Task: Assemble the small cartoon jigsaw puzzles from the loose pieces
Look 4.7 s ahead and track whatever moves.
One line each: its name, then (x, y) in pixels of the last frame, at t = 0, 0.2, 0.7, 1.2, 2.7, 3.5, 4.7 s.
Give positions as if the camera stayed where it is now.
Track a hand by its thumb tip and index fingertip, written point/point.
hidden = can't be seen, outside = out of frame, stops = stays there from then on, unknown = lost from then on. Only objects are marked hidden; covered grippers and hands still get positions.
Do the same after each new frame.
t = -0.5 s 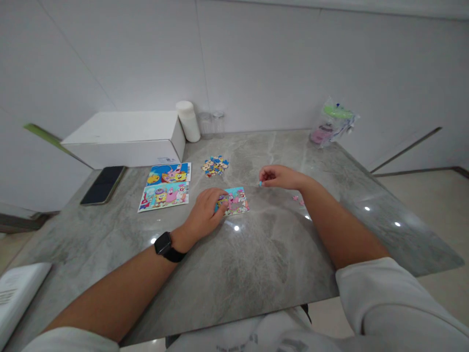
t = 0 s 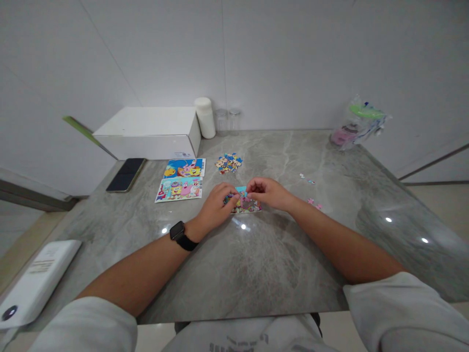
light blue and pink puzzle piece: (246, 194) (243, 196) (238, 191) (227, 188) (237, 195) stops
left hand: (239, 195)/(238, 198) (240, 197)/(239, 200) (236, 193)/(236, 199) (226, 189)/(229, 185) (236, 203)/(238, 196) stops

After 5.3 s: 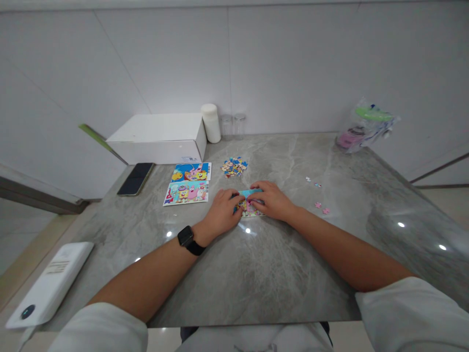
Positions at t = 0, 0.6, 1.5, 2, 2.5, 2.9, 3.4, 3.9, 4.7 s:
white patterned puzzle piece: (309, 180) (308, 179) (307, 178) (298, 182) (264, 188) (253, 194) (250, 193) (260, 188) (262, 187)
left hand: (242, 207)/(247, 200) (243, 206)/(246, 199) (242, 202)/(245, 196) (240, 201)/(244, 195) (244, 202)/(246, 196) (246, 202)/(246, 201) (244, 200)/(244, 204) (243, 199)/(244, 203) (235, 201)/(245, 199)
right hand: (252, 202)/(247, 200) (278, 170)/(274, 171) (308, 179)/(307, 176) (301, 184)/(297, 182) (265, 190)/(265, 189) (253, 197)/(254, 194) (251, 197)/(250, 193) (261, 191)/(256, 189) (265, 190)/(257, 187)

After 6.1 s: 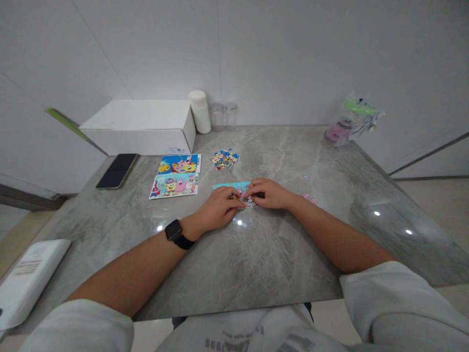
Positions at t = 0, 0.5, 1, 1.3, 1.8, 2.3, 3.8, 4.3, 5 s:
left hand: (238, 207)/(247, 208) (240, 208)/(247, 209) (239, 209)/(247, 210) (239, 209)/(247, 209) (241, 209)/(247, 210) (246, 215)/(253, 206) (251, 221)/(255, 204) stops
right hand: (253, 198)/(243, 200) (252, 198)/(242, 200) (253, 197)/(244, 197) (253, 197)/(250, 197) stops

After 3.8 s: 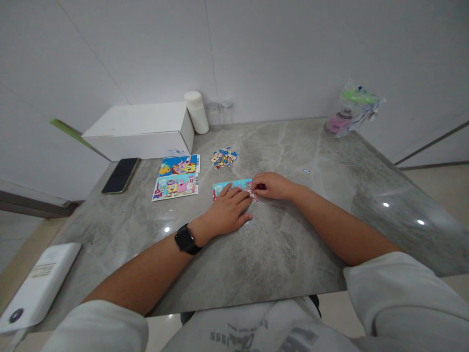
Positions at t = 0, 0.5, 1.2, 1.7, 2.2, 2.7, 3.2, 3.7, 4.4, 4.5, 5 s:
blue and white puzzle piece: (307, 171) (307, 171) (307, 171) (307, 171) (307, 171) (307, 171) (309, 173) (285, 169) (237, 180) (237, 182) (233, 184)
left hand: (252, 218)/(255, 201) (248, 214)/(254, 201) (250, 217)/(255, 200) (251, 218)/(254, 202) (252, 216)/(257, 198) (245, 203)/(249, 188) (233, 189)/(233, 176) (224, 183)/(226, 172) (233, 188)/(232, 190) stops
right hand: (255, 193)/(253, 194) (254, 192)/(253, 193) (254, 193)/(252, 194) (261, 186)/(256, 186) (311, 179)/(309, 177) (304, 190)/(304, 189) (312, 172)/(310, 172) (287, 169)/(286, 168) (239, 185)/(241, 179) (238, 186)/(238, 180) (240, 189)/(234, 187)

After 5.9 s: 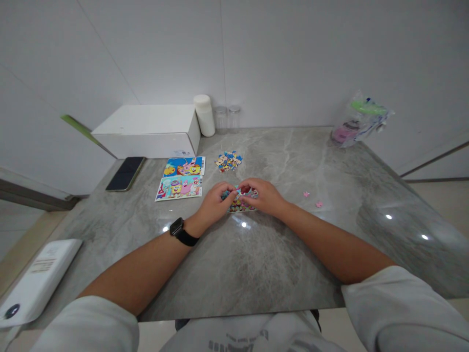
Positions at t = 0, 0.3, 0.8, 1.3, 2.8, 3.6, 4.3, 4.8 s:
blue and white puzzle piece: (238, 191) (236, 189) (256, 183) (252, 192) stops
pink puzzle piece: (320, 204) (320, 204) (320, 204) (320, 204) (320, 204) (320, 204) (319, 202) (253, 183)
left hand: (236, 192)/(236, 195) (235, 193)/(234, 198) (239, 197)/(241, 189) (244, 210)/(252, 201) (245, 211)/(252, 201) (244, 204)/(249, 198) (232, 188)/(236, 186) (233, 187)/(235, 187)
right hand: (241, 198)/(237, 192) (243, 199)/(234, 191) (258, 188)/(252, 185) (254, 194)/(252, 194) (251, 192)/(250, 192) (315, 179)/(313, 181) (318, 207)/(321, 207) (254, 185)/(254, 184)

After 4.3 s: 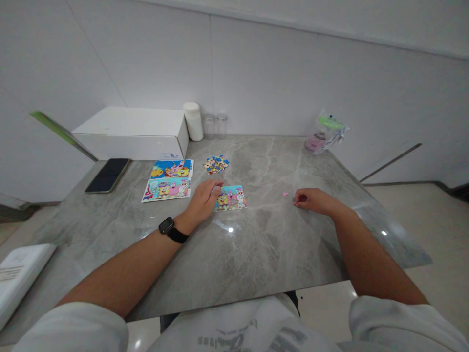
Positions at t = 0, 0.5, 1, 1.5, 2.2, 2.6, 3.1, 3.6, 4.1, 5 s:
pink puzzle piece: (295, 199) (239, 181) (228, 188) (225, 188) (226, 189) (225, 190) (227, 191) (230, 198) stops
left hand: (220, 188)/(224, 186) (221, 187)/(223, 187) (227, 192)/(226, 195) (226, 192)/(223, 190) (226, 192)/(224, 189) (224, 194)/(223, 190) (227, 194)/(226, 191) (228, 201)/(227, 198) (226, 205)/(228, 200) (226, 205)/(232, 203)
right hand: (295, 205)/(298, 205) (240, 184)/(240, 184) (231, 190)/(231, 187) (227, 193)/(226, 188) (228, 192)/(227, 188) (230, 197)/(225, 185) (230, 196)/(225, 189) (234, 202)/(232, 202) (234, 204)/(232, 203) (239, 201)/(232, 204)

